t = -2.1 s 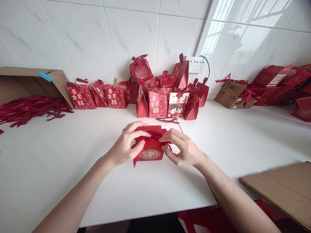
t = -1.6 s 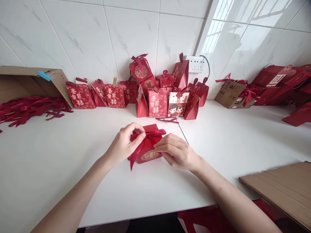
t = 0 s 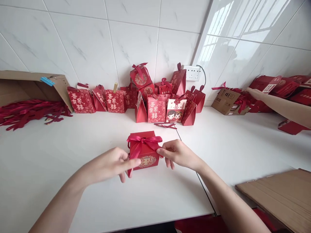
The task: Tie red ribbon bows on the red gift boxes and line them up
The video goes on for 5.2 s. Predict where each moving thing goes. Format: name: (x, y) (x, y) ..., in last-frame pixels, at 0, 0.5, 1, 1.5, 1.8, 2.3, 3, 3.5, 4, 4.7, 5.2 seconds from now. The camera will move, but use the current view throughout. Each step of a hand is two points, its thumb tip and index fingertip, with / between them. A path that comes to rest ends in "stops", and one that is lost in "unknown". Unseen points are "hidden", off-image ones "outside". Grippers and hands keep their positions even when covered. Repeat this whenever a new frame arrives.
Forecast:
red gift box with gold emblem and cord handles: (144, 151) (144, 151) (144, 158) (144, 158) (146, 158) (147, 157) (150, 152) (144, 156) (140, 153) (146, 184) (147, 198)
red satin ribbon: (143, 140) (142, 140) (143, 141) (144, 141) (145, 140) (147, 140) (147, 136) (143, 137) (140, 136) (152, 131) (155, 141)
left hand: (139, 157)/(127, 175) (127, 175)/(126, 177) (136, 138)/(127, 149) (134, 140)/(128, 149) (131, 139)/(133, 147) (140, 149)/(134, 156) (140, 151)/(135, 157) (122, 145)/(127, 145) (119, 143)/(121, 152) (112, 91)/(125, 89) (66, 54)/(70, 81)
right hand: (157, 149)/(166, 159) (161, 154)/(169, 160) (154, 136)/(160, 145) (157, 137)/(158, 144) (164, 137)/(157, 129) (156, 151)/(157, 131) (161, 143)/(164, 137) (160, 149)/(165, 138) (158, 142)/(154, 146) (181, 82)/(176, 86) (192, 64)/(184, 72)

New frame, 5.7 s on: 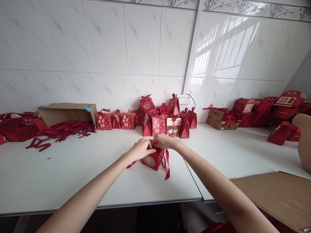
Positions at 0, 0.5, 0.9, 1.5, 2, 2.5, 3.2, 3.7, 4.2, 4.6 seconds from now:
red satin ribbon: (158, 150) (156, 159) (155, 159) (154, 158) (153, 153) (153, 152) (151, 142) (152, 145) (149, 143) (152, 119)
left hand: (156, 150)/(152, 150) (149, 149)/(149, 152) (150, 148)/(150, 152) (147, 147)/(148, 150) (151, 147)/(150, 149) (151, 148)/(150, 149) (136, 135)/(139, 136) (120, 129)/(121, 134) (130, 111)/(127, 119) (150, 115)/(150, 111)

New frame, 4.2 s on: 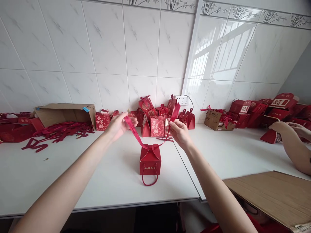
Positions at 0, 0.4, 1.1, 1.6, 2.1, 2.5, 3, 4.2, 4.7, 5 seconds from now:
red satin ribbon: (148, 144) (151, 120) (151, 122) (151, 119) (153, 116) (153, 117) (154, 124) (154, 149) (153, 152) (153, 152)
left hand: (129, 112)/(126, 119) (149, 116)/(149, 112) (157, 124)/(156, 114) (152, 116)/(154, 111) (154, 110)/(155, 112) (155, 107)/(151, 111) (158, 114)/(157, 115) (118, 143)/(116, 145) (148, 150)/(144, 156) (146, 154)/(137, 159)
right hand: (170, 122)/(170, 123) (158, 118)/(157, 121) (151, 121)/(157, 127) (156, 115)/(158, 123) (157, 108)/(156, 112) (158, 117)/(156, 118) (154, 124)/(160, 119) (195, 148)/(200, 143) (162, 144)/(164, 158) (161, 155)/(166, 161)

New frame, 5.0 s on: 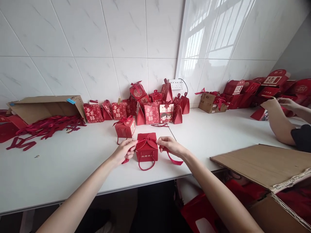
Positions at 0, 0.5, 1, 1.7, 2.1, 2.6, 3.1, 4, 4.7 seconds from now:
red gift box with gold emblem and cord handles: (147, 148) (149, 165) stops
red satin ribbon: (147, 140) (150, 157) (148, 154) (145, 153) (148, 151) (148, 151) (147, 150) (149, 154) (150, 158)
left hand: (140, 142)/(131, 148) (138, 159)/(128, 164) (139, 158)/(136, 162) (139, 156)/(139, 154) (150, 147)/(152, 152) (149, 145)/(148, 147) (147, 153)/(144, 157) (148, 149)/(151, 155) (140, 153)/(139, 163)
right hand: (156, 142)/(161, 147) (163, 155)/(170, 159) (151, 150)/(149, 153) (150, 150)/(151, 145) (150, 149)/(149, 151) (149, 149)/(157, 146) (151, 151)/(157, 148) (154, 152)/(152, 152) (169, 154)/(161, 159)

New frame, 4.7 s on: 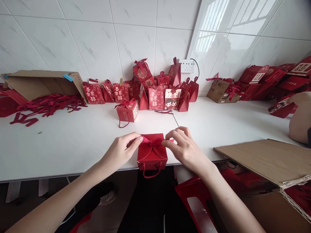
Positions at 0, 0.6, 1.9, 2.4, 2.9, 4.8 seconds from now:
left hand: (142, 138)/(140, 147) (145, 147)/(141, 153) (143, 146)/(142, 147) (144, 146)/(156, 149) (144, 147)/(156, 148) (129, 138)/(136, 134)
right hand: (173, 141)/(163, 145) (166, 143)/(172, 157) (145, 135)/(147, 136) (167, 123)/(169, 130) (162, 127)/(165, 130) (172, 153)/(179, 136)

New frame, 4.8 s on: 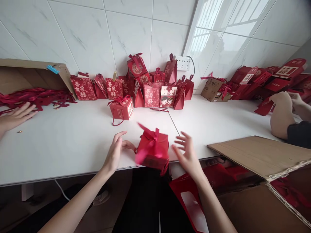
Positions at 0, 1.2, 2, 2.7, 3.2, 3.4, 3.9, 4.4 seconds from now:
red gift box with gold emblem and cord handles: (154, 150) (152, 147) (158, 149) (178, 161) (176, 168) (175, 171) (177, 170) (178, 168)
red satin ribbon: (154, 140) (150, 140) (158, 145) (182, 159) (177, 165) (174, 170) (178, 169) (177, 165)
left hand: (123, 137)/(130, 132) (146, 141)/(145, 127) (145, 137)/(145, 139) (157, 158)/(168, 156) (162, 161)/(159, 164) (170, 168)/(162, 167) (166, 161)/(160, 163) (156, 144)/(151, 149)
right hand: (168, 152)/(175, 134) (171, 145)/(169, 151) (157, 168)/(175, 132) (176, 183)/(206, 143) (177, 193)/(200, 145) (174, 196)/(195, 147) (177, 197)/(197, 148) (178, 194)/(200, 146)

